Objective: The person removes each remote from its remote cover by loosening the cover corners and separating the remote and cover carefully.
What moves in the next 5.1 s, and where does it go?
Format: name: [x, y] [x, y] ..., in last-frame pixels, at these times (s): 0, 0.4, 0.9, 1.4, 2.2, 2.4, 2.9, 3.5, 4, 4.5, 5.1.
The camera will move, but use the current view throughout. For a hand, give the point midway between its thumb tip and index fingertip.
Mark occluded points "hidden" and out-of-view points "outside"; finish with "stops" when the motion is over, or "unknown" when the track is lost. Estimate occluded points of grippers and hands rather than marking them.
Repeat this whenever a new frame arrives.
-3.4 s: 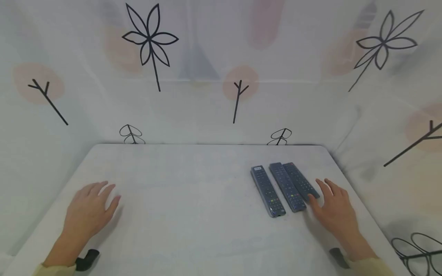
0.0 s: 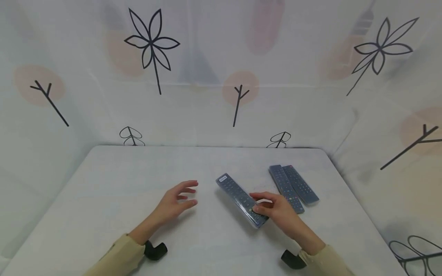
black remote control: [242, 201] [233, 206] [228, 210] [225, 209] [220, 202] [222, 202] [220, 202] [218, 200] [219, 198] stops
translucent silicone remote cover: [242, 201] [233, 206] [228, 210] [225, 209] [220, 202] [222, 202] [220, 202] [219, 202] [219, 199] stops
left hand: [203, 193] [210, 191] [213, 196] [210, 196] [209, 190] [209, 188] [210, 184] [215, 182] [221, 184] [225, 186] [223, 181]
right hand: [258, 202] [249, 208] [246, 210] [244, 211] [237, 214] [237, 213] [234, 214] [232, 197] [232, 184] [229, 186] [227, 181]

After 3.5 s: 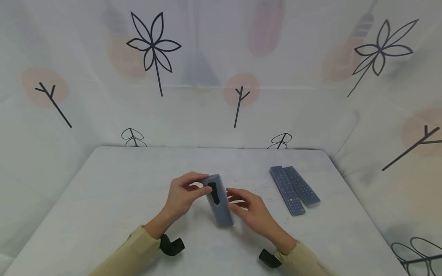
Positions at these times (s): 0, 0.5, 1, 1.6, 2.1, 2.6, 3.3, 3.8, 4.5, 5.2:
left hand: [216, 183] [222, 185] [225, 187] [224, 182] stops
right hand: [233, 198] [233, 185] [229, 187] [228, 182] [228, 180] [228, 181] [233, 178] stops

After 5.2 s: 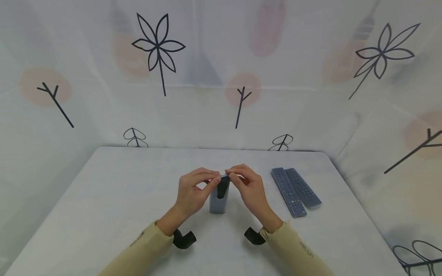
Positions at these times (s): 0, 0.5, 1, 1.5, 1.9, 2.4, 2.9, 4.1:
left hand: [226, 179] [225, 177] [221, 179] [220, 176] [220, 174] [220, 174] [217, 176] [217, 181]

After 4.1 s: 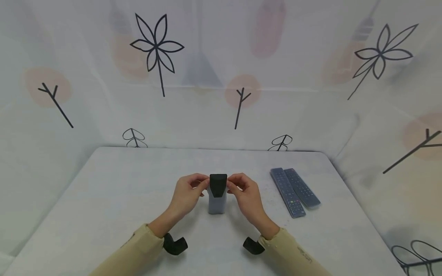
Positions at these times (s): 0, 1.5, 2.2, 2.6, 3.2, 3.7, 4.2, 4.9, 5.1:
left hand: [216, 182] [215, 187] [214, 190] [214, 194] [213, 195] [213, 197] [213, 199] stops
right hand: [233, 183] [233, 189] [233, 192] [233, 195] [232, 197] [232, 198] stops

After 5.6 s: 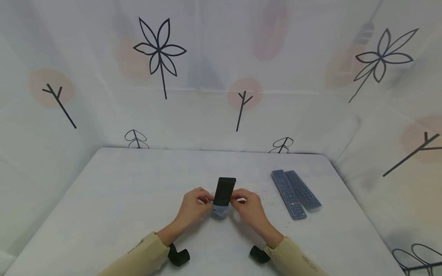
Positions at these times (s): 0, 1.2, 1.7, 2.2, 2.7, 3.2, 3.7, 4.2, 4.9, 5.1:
black remote control: [222, 196] [222, 196] [222, 196] [223, 198] [222, 197] [225, 190] [225, 185] [227, 187] stops
translucent silicone remote cover: [220, 209] [220, 211] [220, 210] [219, 211] [214, 202] [210, 192] [208, 185] [209, 186] [208, 188] [206, 188]
left hand: [218, 203] [218, 203] [217, 199] [218, 191] [217, 192] [211, 188] [210, 186] [213, 191] [214, 187] [213, 187]
right hand: [235, 199] [235, 184] [235, 183] [236, 186] [237, 188] [240, 183] [244, 180] [245, 183] stops

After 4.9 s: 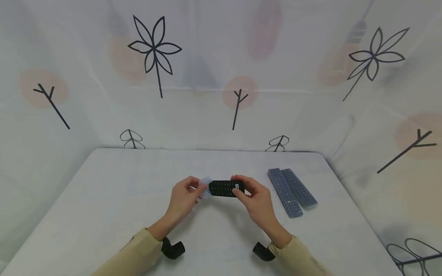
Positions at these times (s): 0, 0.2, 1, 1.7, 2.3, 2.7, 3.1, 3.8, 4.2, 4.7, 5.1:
black remote control: [223, 188] [223, 188] [224, 192] [225, 192] [226, 191] [227, 192] [228, 192] [231, 192] [232, 192] stops
translucent silicone remote cover: [205, 187] [203, 187] [201, 190] [201, 191] [199, 190] [198, 190] [198, 190] [197, 190] [196, 189] [195, 188] [190, 185]
left hand: [210, 186] [209, 186] [203, 186] [200, 188] [197, 188] [196, 187] [195, 187] [194, 186] [192, 185] [189, 185] [186, 184]
right hand: [239, 185] [242, 184] [249, 190] [252, 190] [254, 189] [256, 189] [258, 189] [260, 190] [261, 190] stops

